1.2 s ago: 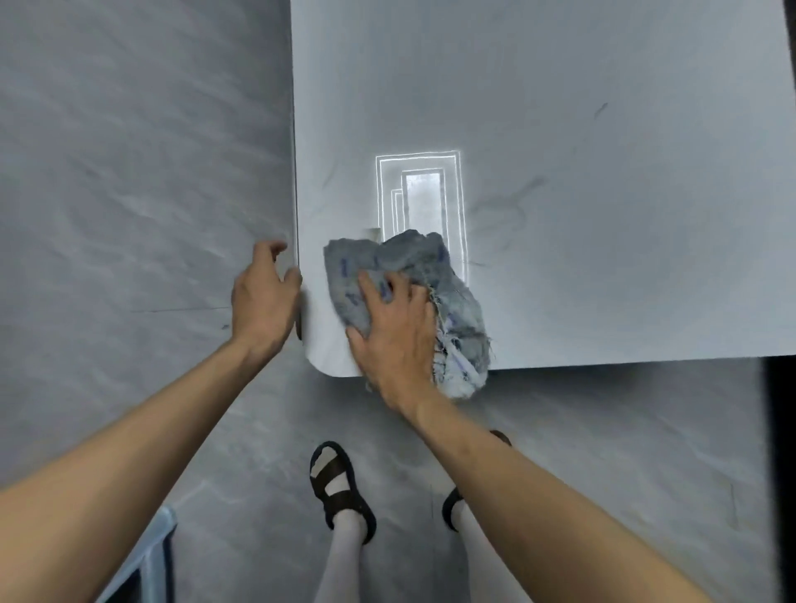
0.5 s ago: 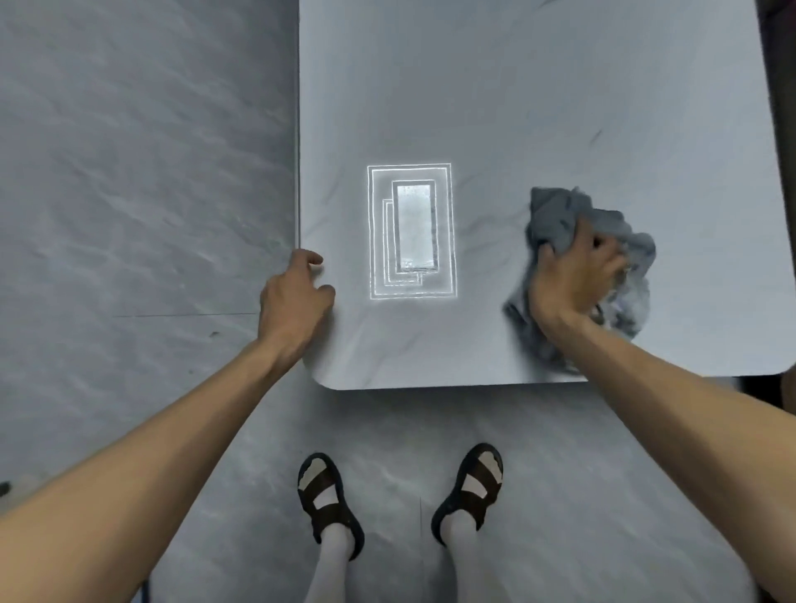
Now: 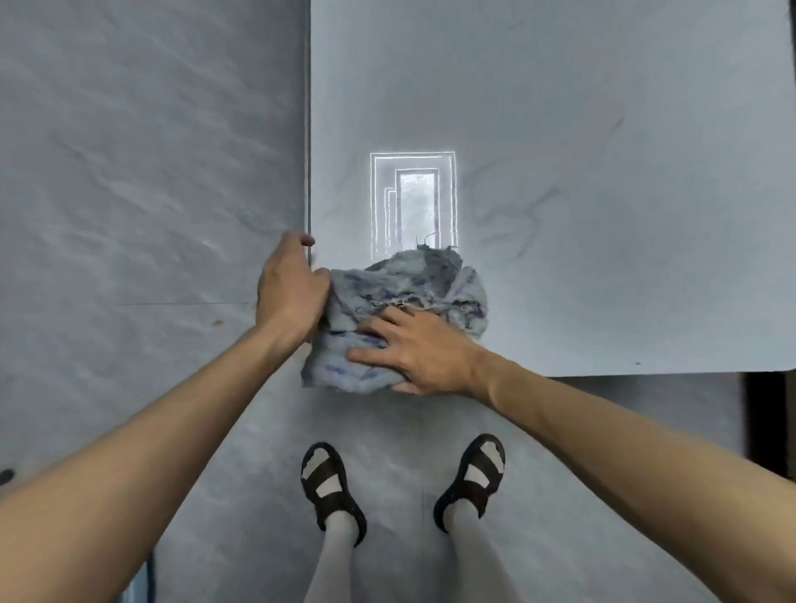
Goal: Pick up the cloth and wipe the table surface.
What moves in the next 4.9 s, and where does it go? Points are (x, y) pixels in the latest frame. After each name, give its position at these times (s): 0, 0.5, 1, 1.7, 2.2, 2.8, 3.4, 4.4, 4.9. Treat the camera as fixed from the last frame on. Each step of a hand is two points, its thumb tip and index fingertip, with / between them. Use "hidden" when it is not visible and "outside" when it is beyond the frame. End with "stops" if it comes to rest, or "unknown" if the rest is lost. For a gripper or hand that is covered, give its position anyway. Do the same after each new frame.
gray cleaning cloth: (396, 313) (612, 311) (768, 291) (697, 298) (531, 226) (339, 302) outside outside outside
left hand: (312, 268)/(306, 237) (503, 285)/(480, 249) (511, 288)/(492, 258) (514, 296)/(496, 268) (429, 258)/(431, 245) (257, 349)/(255, 325) outside outside outside
right hand: (375, 380)/(353, 348) (575, 349)/(573, 307) (732, 273)/(761, 249) (694, 328)/(722, 281) (491, 254)/(508, 200) (301, 327)/(320, 287) outside/(10, 451) outside outside

